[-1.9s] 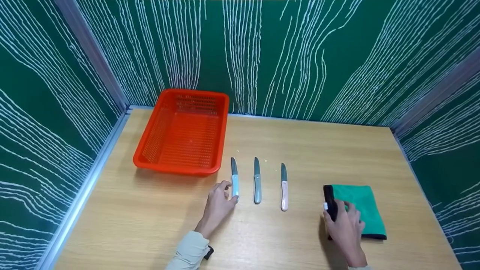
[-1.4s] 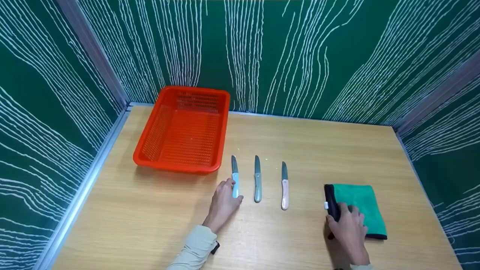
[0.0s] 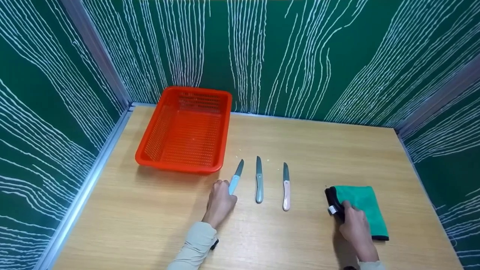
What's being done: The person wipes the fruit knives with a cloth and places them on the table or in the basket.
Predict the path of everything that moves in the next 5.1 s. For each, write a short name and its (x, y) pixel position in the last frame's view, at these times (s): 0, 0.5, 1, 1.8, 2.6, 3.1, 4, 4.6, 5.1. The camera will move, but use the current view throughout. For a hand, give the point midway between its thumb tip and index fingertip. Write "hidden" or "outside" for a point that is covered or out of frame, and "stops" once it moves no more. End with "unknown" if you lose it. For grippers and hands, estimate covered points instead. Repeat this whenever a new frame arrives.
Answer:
light blue handled fruit knife: (235, 178) (237, 178) (237, 178) (236, 177) (235, 178) (238, 178) (246, 184) (253, 191) (262, 200)
green cloth with black trim: (359, 209) (360, 208) (360, 208) (360, 209) (359, 208) (354, 200) (346, 205) (342, 202) (333, 199)
left hand: (241, 191) (240, 188) (241, 186) (242, 183) (240, 184) (242, 186) (248, 195) (253, 203) (259, 212)
right hand: (355, 211) (355, 213) (355, 215) (356, 213) (359, 215) (366, 209) (366, 201) (362, 200) (355, 197)

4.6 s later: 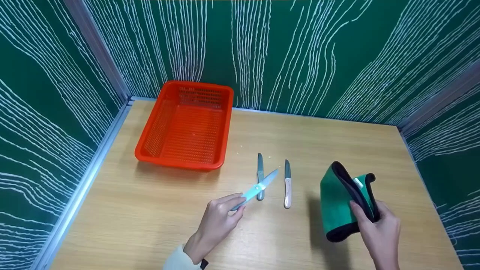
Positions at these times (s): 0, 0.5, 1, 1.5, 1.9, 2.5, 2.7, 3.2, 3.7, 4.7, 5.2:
light blue handled fruit knife: (256, 190) (265, 199) (269, 204) (270, 207) (269, 210) (269, 211) (271, 211) (274, 210) (273, 208) (273, 208) (269, 211)
green cloth with black trim: (345, 201) (337, 198) (325, 199) (299, 197) (302, 196) (305, 197) (307, 197) (310, 197) (327, 208) (319, 208) (298, 198)
left hand: (255, 202) (261, 211) (265, 215) (268, 216) (269, 216) (270, 218) (270, 218) (267, 218) stops
right hand: (366, 200) (359, 197) (343, 200) (314, 203) (303, 210) (300, 210) (304, 207) (327, 204) (350, 204) (338, 208) (305, 210)

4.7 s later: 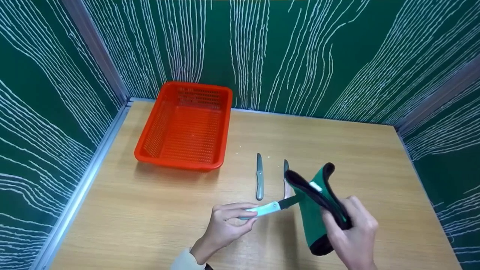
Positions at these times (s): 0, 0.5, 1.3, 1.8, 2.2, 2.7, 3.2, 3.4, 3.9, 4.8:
green cloth with black trim: (318, 206) (297, 197) (298, 196) (301, 196) (317, 206) (330, 205) (320, 204) (313, 204) (299, 194) (300, 194)
right hand: (336, 206) (304, 209) (295, 211) (309, 205) (335, 201) (354, 200) (341, 200) (330, 202) (302, 207) (308, 206)

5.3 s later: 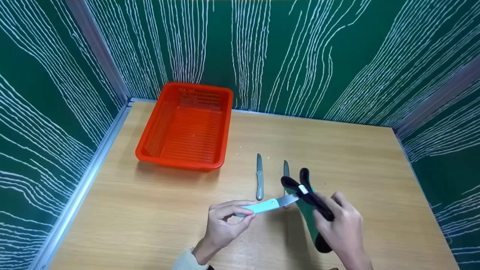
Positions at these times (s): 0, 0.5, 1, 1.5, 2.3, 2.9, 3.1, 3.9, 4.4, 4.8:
green cloth with black trim: (311, 205) (324, 209) (325, 206) (310, 202) (300, 194) (300, 195) (301, 195) (318, 208) (321, 209) (323, 208)
left hand: (262, 213) (261, 213) (264, 213) (266, 213) (267, 214) (267, 217) (266, 217) (262, 208) (258, 202) (255, 197)
right hand: (326, 200) (345, 201) (346, 202) (322, 202) (298, 208) (309, 206) (316, 205) (336, 202) (340, 202) (344, 200)

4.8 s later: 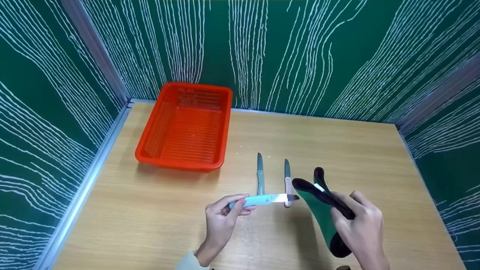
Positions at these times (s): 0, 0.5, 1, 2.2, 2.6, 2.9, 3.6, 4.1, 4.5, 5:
green cloth with black trim: (323, 208) (323, 207) (323, 207) (293, 194) (292, 194) (301, 200) (323, 203) (304, 201) (297, 193) (295, 195)
left hand: (255, 197) (256, 198) (259, 201) (258, 207) (255, 204) (254, 202) (256, 202) (261, 205) stops
right hand: (344, 200) (344, 199) (344, 199) (293, 205) (303, 201) (316, 200) (346, 198) (315, 200) (296, 206) (293, 208)

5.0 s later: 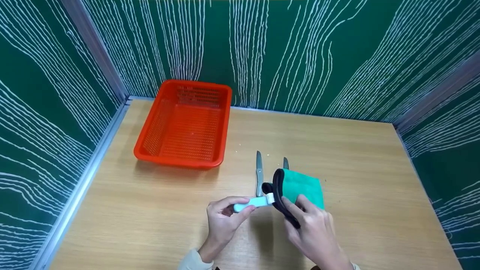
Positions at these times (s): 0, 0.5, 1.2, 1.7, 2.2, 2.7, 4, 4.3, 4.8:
green cloth with black trim: (295, 193) (295, 193) (308, 208) (316, 207) (308, 203) (290, 190) (294, 198) (302, 205) (316, 201)
left hand: (260, 202) (258, 202) (253, 200) (254, 200) (256, 200) (257, 199) (251, 201) stops
right hand: (294, 206) (298, 205) (323, 202) (336, 198) (329, 196) (299, 199) (305, 200) (317, 199) (339, 193)

